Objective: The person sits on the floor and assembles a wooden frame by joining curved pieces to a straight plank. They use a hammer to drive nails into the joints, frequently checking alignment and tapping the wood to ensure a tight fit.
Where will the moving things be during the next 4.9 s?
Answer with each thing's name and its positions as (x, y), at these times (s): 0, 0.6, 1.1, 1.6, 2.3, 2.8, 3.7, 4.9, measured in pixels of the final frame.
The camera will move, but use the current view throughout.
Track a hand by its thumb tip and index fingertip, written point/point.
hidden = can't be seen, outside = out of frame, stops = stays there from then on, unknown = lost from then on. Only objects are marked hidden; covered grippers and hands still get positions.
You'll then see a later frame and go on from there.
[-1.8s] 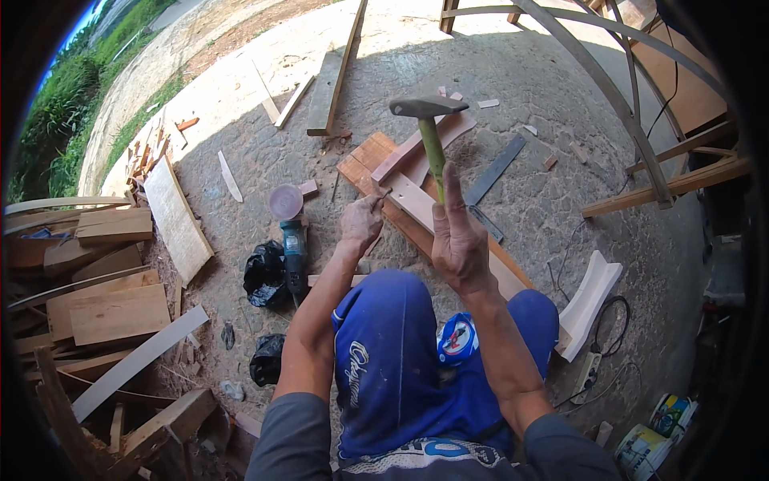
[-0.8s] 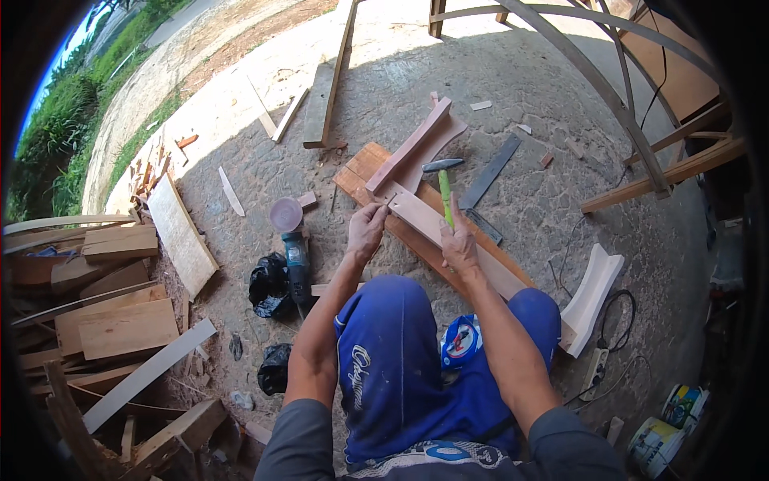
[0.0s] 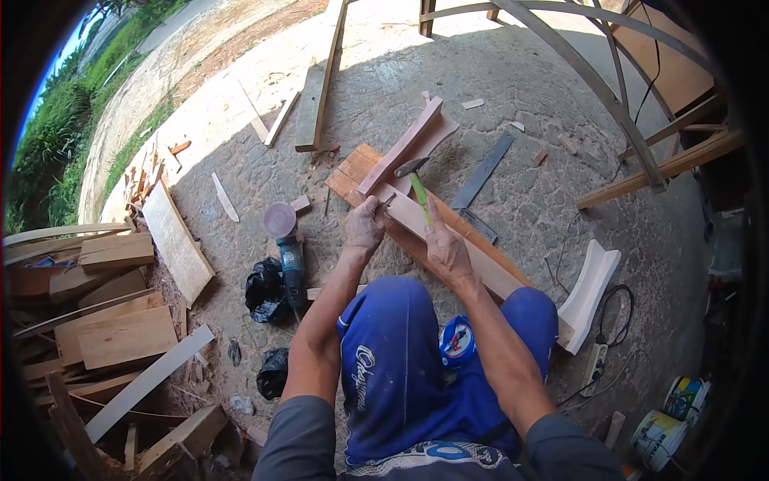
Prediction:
green-handled hammer: (419, 190) (561, 200) (427, 194) (438, 189) (405, 177) (538, 199) (443, 239) (406, 274)
pale wooden frame with curved legs: (460, 247) (460, 247) (460, 247) (460, 247) (460, 247) (460, 247) (460, 247) (477, 261)
thin metal nail punch: (388, 201) (387, 202) (392, 199) (377, 195) (375, 201) (379, 211) (384, 229) hidden
left hand: (386, 206)/(381, 207) (384, 207)/(379, 208) (388, 203)/(382, 205) (378, 200)/(374, 200) (378, 203)/(375, 202) (378, 202)/(376, 204) (366, 234)/(369, 240) (394, 101)/(394, 84)
right hand: (431, 230)/(437, 195) (450, 218)/(474, 181) (436, 236)/(441, 200) (439, 224)/(449, 195) (423, 230)/(426, 190) (437, 213)/(455, 174) (440, 268)/(442, 241) (455, 269)/(457, 221)

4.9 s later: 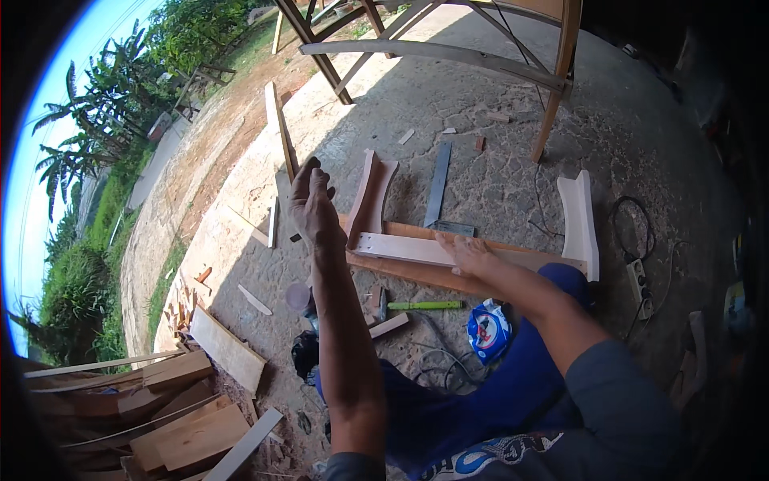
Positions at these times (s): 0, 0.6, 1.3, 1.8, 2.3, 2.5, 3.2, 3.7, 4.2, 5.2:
pale wooden frame with curved legs: (463, 255) (506, 163) (586, 175) (553, 173) (547, 166) (546, 164) (583, 191) (551, 165) (548, 161) (545, 198)
left hand: (316, 173)/(314, 163) (442, 185)/(448, 177) (509, 108)/(515, 112) (452, 132)/(462, 127) (442, 130)/(454, 127) (443, 130)/(453, 130) (444, 132)/(452, 133) (443, 133)/(452, 133) (443, 133)/(448, 132) (451, 158)/(449, 154)
right hand: (457, 274)/(438, 235) (536, 180)/(515, 150) (560, 159)/(560, 116) (635, 147)/(631, 141) (645, 159)/(641, 160) (644, 165)/(641, 160) (657, 224)/(673, 184) (615, 256)/(629, 231) (625, 256)/(635, 237) (556, 207)/(548, 167)

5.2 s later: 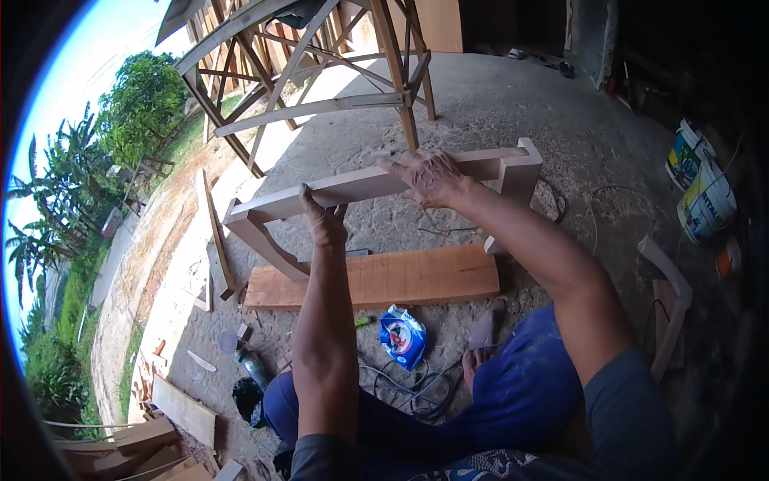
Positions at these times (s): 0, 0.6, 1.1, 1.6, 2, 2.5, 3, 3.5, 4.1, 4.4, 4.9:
pale wooden frame with curved legs: (373, 183) (359, 183) (372, 182) (379, 183) (375, 185) (377, 184) (387, 171) (493, 160) (554, 115) (515, 99) (501, 113)
left hand: (301, 184)/(313, 187) (308, 179)/(311, 187) (334, 171)/(326, 193) (324, 176)/(321, 188) (323, 178)/(319, 188) (323, 178)/(322, 188) (325, 150)/(322, 162) (451, 118)/(457, 128) (413, 256)/(387, 244) (427, 282)/(395, 256) (426, 282)/(395, 258)
right hand: (405, 194)/(379, 161) (417, 189)/(388, 157) (419, 193)/(393, 160) (409, 194)/(381, 161) (407, 199)/(383, 166) (408, 199)/(381, 165) (435, 195)/(406, 152) (562, 250)/(533, 176) (538, 98)/(530, 82) (495, 74)/(497, 74) (480, 94)/(482, 91)

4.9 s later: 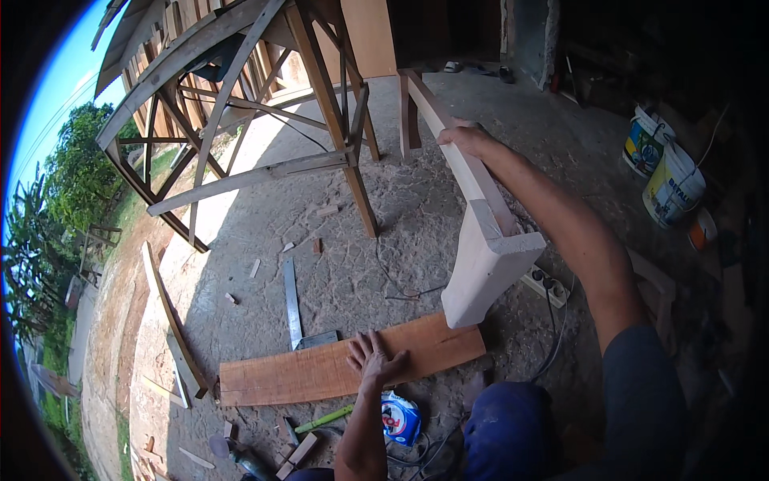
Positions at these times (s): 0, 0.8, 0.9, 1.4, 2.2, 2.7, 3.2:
pale wooden frame with curved legs: (463, 160) (393, 170) (407, 170) (373, 198) (353, 202) (368, 188) (361, 189)
right hand: (438, 141)/(437, 135) (377, 133)/(385, 127) (381, 141)/(390, 133) (362, 181)/(382, 166) (343, 188)/(361, 177) (351, 186)/(362, 186) (358, 185)/(383, 172)

